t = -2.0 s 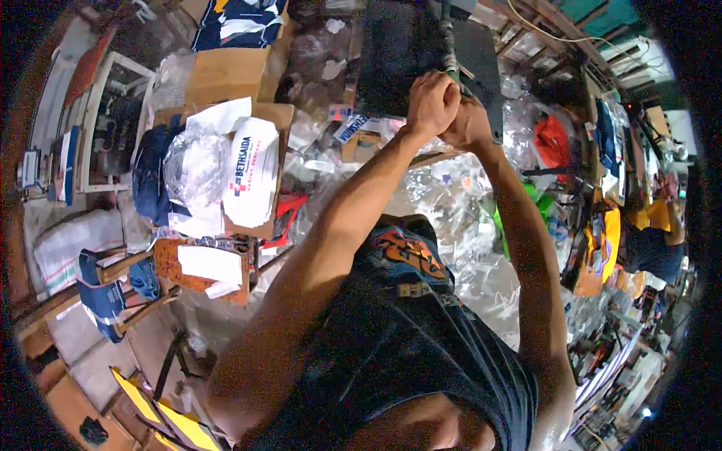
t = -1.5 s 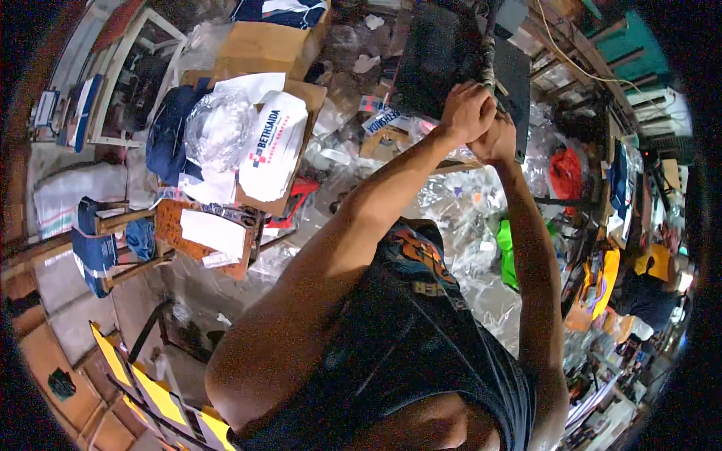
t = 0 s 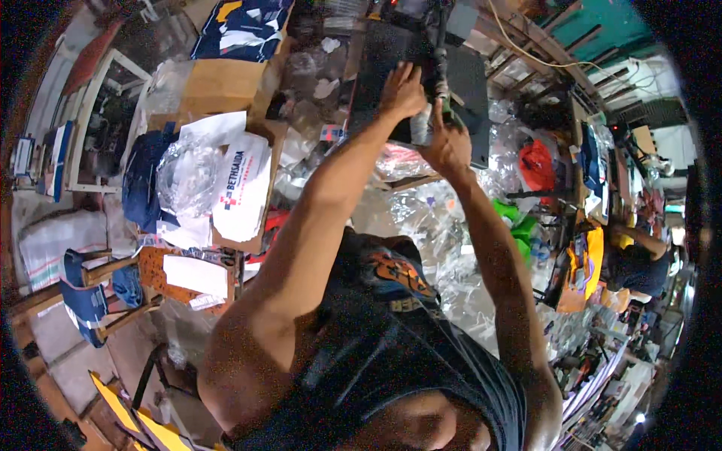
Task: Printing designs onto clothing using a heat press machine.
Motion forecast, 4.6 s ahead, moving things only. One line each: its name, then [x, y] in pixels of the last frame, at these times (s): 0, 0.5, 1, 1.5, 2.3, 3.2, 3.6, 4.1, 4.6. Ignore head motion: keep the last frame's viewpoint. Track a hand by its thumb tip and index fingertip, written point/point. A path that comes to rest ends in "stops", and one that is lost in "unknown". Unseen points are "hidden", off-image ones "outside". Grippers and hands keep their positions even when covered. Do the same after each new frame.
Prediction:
black heat press lid with handle: [417, 90] [424, 92] [426, 96] [426, 103] [427, 94] [470, 49] [439, 45] stops
left hand: [421, 87]/[417, 69] [415, 107]/[418, 80] [415, 110]/[417, 88] [428, 122]/[416, 84] [390, 117]/[380, 95] [326, 200]/[322, 201] [346, 174]/[348, 175] [396, 141]/[387, 113] [387, 124]/[384, 104]
right hand: [422, 138]/[444, 97] [427, 143]/[441, 99] [431, 133]/[438, 106] [448, 111]/[455, 89] [477, 127]/[457, 80] unknown

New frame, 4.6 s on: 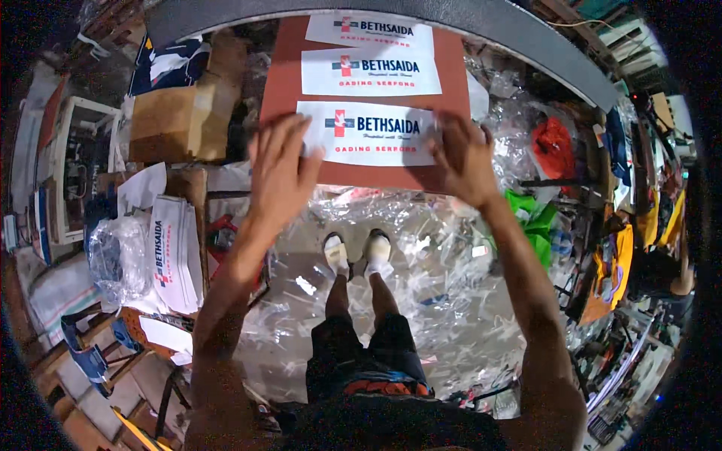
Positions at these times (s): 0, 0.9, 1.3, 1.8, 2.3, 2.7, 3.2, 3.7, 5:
white Bethsaida printed fabric panel: [370, 72] [365, 137] [365, 134] [360, 136] [360, 136] hidden hidden hidden hidden
white Bethsaida printed fabric panel: [369, 29] [369, 29] [369, 29] [357, 31] [375, 36] [373, 126] [363, 132] [373, 118] [139, 290]
left hand: [318, 147]/[308, 115] [296, 153]/[298, 133] [316, 148]/[314, 120] [311, 58]/[309, 45] [318, 38]/[317, 34] [300, 137]/[298, 119] [314, 127]/[314, 108] [321, 133]/[319, 118] [180, 267]/[173, 273]
right hand: [435, 145]/[438, 118] [445, 166]/[437, 138] [428, 139]/[425, 117] [427, 54]/[429, 38] [436, 54]/[436, 45] [444, 132]/[437, 111] [416, 139]/[406, 105] [437, 141]/[436, 121] [188, 194]/[187, 186]

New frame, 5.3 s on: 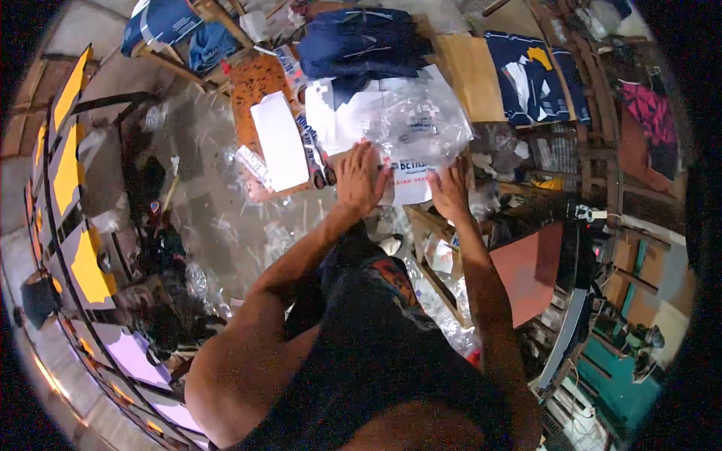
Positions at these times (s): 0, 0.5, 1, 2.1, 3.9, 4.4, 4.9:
blank white fabric panel: [280, 141] [280, 141] [276, 130] [356, 186] [519, 302] [504, 311] [496, 299]
blank white fabric panel: hidden hidden hidden [280, 128] hidden [324, 273] [318, 270]
left hand: [382, 174]/[369, 145] [298, 180]/[293, 160] [291, 164]/[289, 159] [290, 171]/[291, 158] [357, 226]/[357, 226] [338, 255]/[335, 247] [328, 256]/[325, 247]
right hand: [434, 174]/[447, 154] [433, 197]/[431, 189] [362, 174]/[357, 166] [372, 194]/[370, 189] [518, 311]/[518, 307] [496, 316]/[498, 314] [462, 293]/[471, 281]

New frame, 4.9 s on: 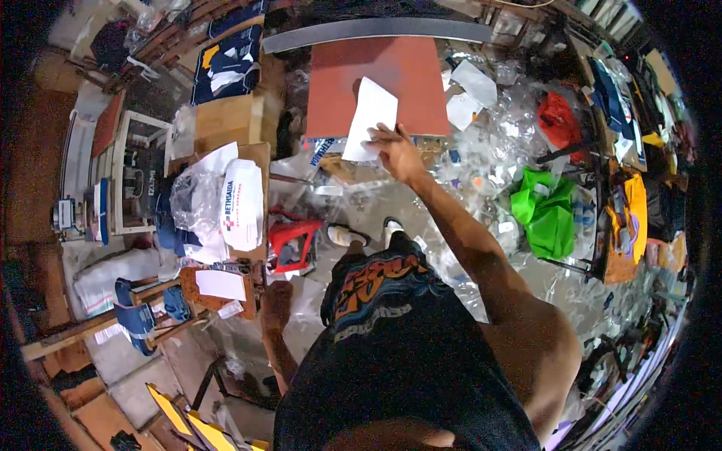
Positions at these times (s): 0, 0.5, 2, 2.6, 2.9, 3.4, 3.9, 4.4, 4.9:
blank white fabric panel: [370, 120] [416, 81] [452, 57] [455, 32] [441, 49] [468, 120] [382, 58] [478, 79] [383, 69]
blank white fabric panel: [302, 298] [307, 300] [306, 295] [305, 293] [305, 293] [310, 293] [315, 286] [319, 279] [322, 274]
left hand: [289, 286]/[284, 285] [291, 291]/[288, 290] [293, 278]/[290, 277] [292, 278]/[289, 280] [290, 275]/[288, 274] [285, 294]/[285, 288] [294, 293]/[295, 293] [308, 279]/[306, 280] [312, 271]/[309, 272]
right hand: [382, 155]/[366, 144] [447, 91]/[442, 89] [460, 73]/[446, 66] [457, 63]/[471, 37] [416, 67]/[413, 38] [485, 105]/[477, 101] [396, 59]/[395, 57] [437, 70]/[441, 60] [372, 80]/[379, 62]

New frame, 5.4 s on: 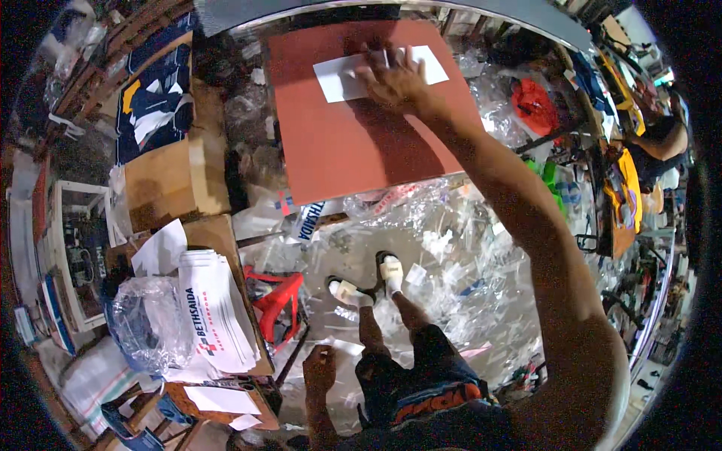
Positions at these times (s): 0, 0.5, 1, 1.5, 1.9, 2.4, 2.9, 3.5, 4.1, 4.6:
blank white fabric panel: [379, 73] [369, 52] [364, 43] stops
blank white fabric panel: [343, 347] [351, 340] [353, 339] [357, 337] [366, 327] [415, 156] [445, 142] [409, 117] [411, 107] [404, 93]
left hand: [331, 351]/[328, 350] [341, 339]/[335, 338] [343, 342]/[337, 340] [346, 345]/[343, 342] [356, 325]/[347, 319] [304, 134]/[301, 137] [325, 159]/[328, 139] [378, 150]/[346, 115] [394, 139]/[380, 101] [397, 111]/[367, 78]
right hand: [359, 87]/[357, 60] [339, 83]/[349, 50] [344, 74]/[349, 45] [352, 65]/[352, 42] [357, 104]/[339, 84] [445, 162]/[441, 154] [482, 151]/[464, 129] [435, 148]/[431, 113] [423, 141]/[414, 107] [419, 128]/[410, 97]

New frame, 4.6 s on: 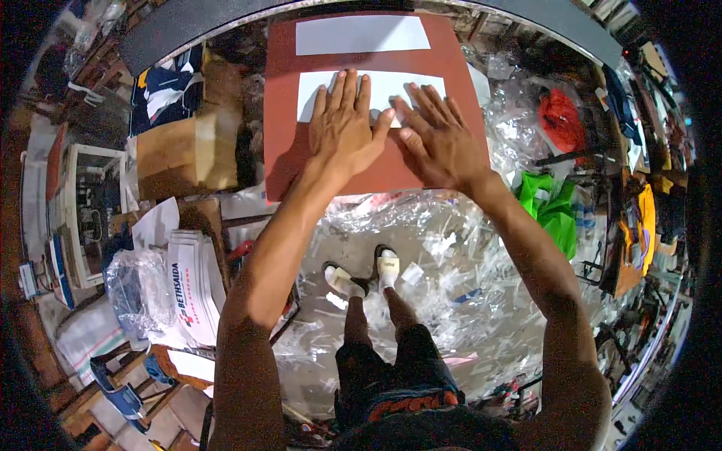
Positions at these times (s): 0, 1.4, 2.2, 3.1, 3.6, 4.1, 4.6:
blank white fabric panel: [372, 99] [377, 85] [323, 118] stops
left hand: [390, 112]/[363, 74] [371, 93]/[341, 61] [286, 366]/[290, 368] [241, 356]/[224, 351] [234, 357]/[234, 355] [238, 330]/[241, 335] [219, 354]/[220, 353]
right hand: [410, 132]/[405, 97] [415, 106]/[407, 76] [431, 103]/[403, 100] [349, 273]/[354, 266] [368, 249]/[365, 242] [408, 230]/[404, 226] [383, 281]/[383, 270]

